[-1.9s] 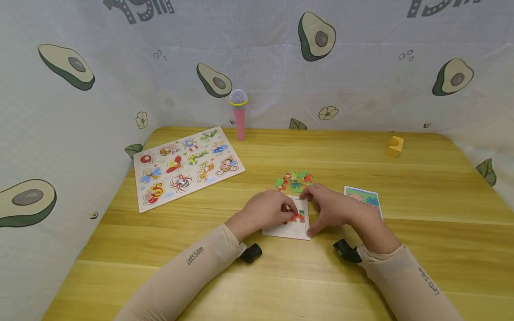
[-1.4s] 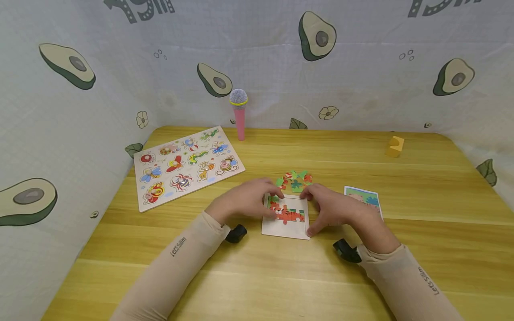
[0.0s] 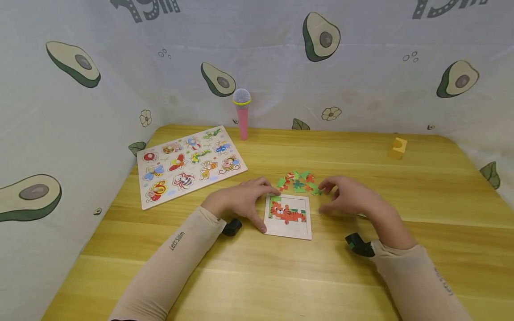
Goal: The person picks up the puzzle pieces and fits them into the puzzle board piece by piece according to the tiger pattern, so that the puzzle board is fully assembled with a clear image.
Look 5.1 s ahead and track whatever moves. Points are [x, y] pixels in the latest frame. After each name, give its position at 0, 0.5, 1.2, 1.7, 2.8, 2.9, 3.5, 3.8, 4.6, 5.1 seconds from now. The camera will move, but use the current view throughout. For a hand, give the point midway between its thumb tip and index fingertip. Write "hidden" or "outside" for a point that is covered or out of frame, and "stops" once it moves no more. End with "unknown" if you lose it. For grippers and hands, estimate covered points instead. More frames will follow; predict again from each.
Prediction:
light green puzzle piece: [316, 191] [317, 190] [317, 190] [319, 186] [290, 199] [288, 200] [288, 201] [287, 201] stops
right hand: [328, 202] [323, 192] [324, 193] [326, 188] [300, 204] [299, 205] [299, 206] stops

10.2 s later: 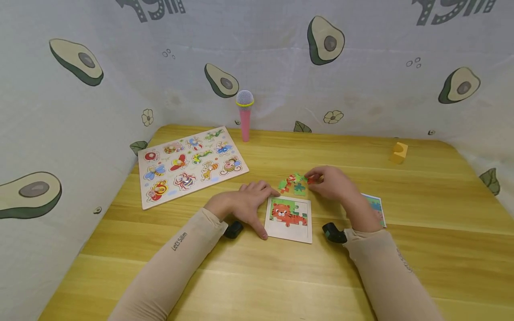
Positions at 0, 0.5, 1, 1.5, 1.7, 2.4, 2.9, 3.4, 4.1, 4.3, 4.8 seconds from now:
green puzzle piece with tiger paw: [294, 178] [294, 178] [294, 178] [294, 179] [297, 177] [300, 176] [301, 179] [301, 180] [298, 187] [298, 191] [290, 212]
right hand: [318, 183] [319, 180] [310, 177] [308, 178] [311, 179] [312, 174] [312, 180] [314, 182] [311, 189] [312, 196] [303, 215]

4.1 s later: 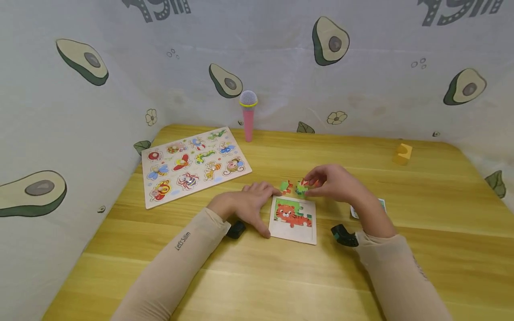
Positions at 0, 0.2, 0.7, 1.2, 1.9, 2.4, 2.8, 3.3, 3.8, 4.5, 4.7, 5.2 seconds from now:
green puzzle piece with tiger paw: [302, 187] [302, 192] [294, 213] [287, 221] [285, 225] [282, 227] stops
right hand: [315, 190] [315, 197] [307, 216] [300, 225] [299, 229] [294, 232] [293, 230] [291, 230] [292, 229] [292, 228] [294, 228] [311, 216]

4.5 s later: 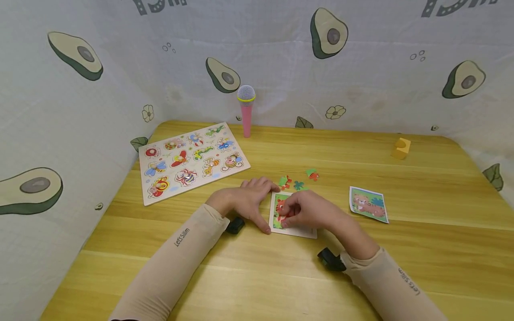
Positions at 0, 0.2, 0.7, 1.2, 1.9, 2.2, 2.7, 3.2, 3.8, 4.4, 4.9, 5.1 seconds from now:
left hand: [286, 211] [288, 209] [291, 202] [291, 202] [291, 202] [291, 202] [292, 202] [292, 204] [288, 207] [288, 210] stops
right hand: [292, 223] [293, 223] [310, 211] [312, 212] [313, 212] [313, 210] [313, 210] [313, 210] [314, 210] [315, 210] [315, 200] [313, 188]

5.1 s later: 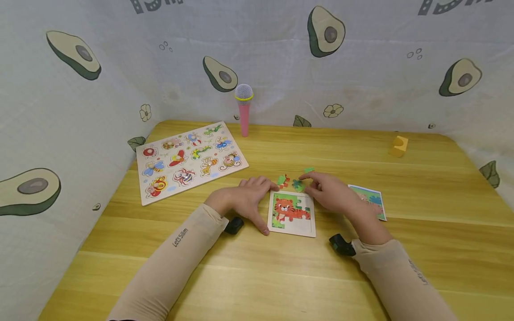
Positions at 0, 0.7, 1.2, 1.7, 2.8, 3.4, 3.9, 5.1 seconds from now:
teal leaf puzzle piece: [297, 185] [296, 185] [303, 184] [308, 182] [304, 203] stops
right hand: [312, 187] [313, 185] [316, 183] [318, 184] [317, 202] [315, 203] [312, 203] [314, 199]

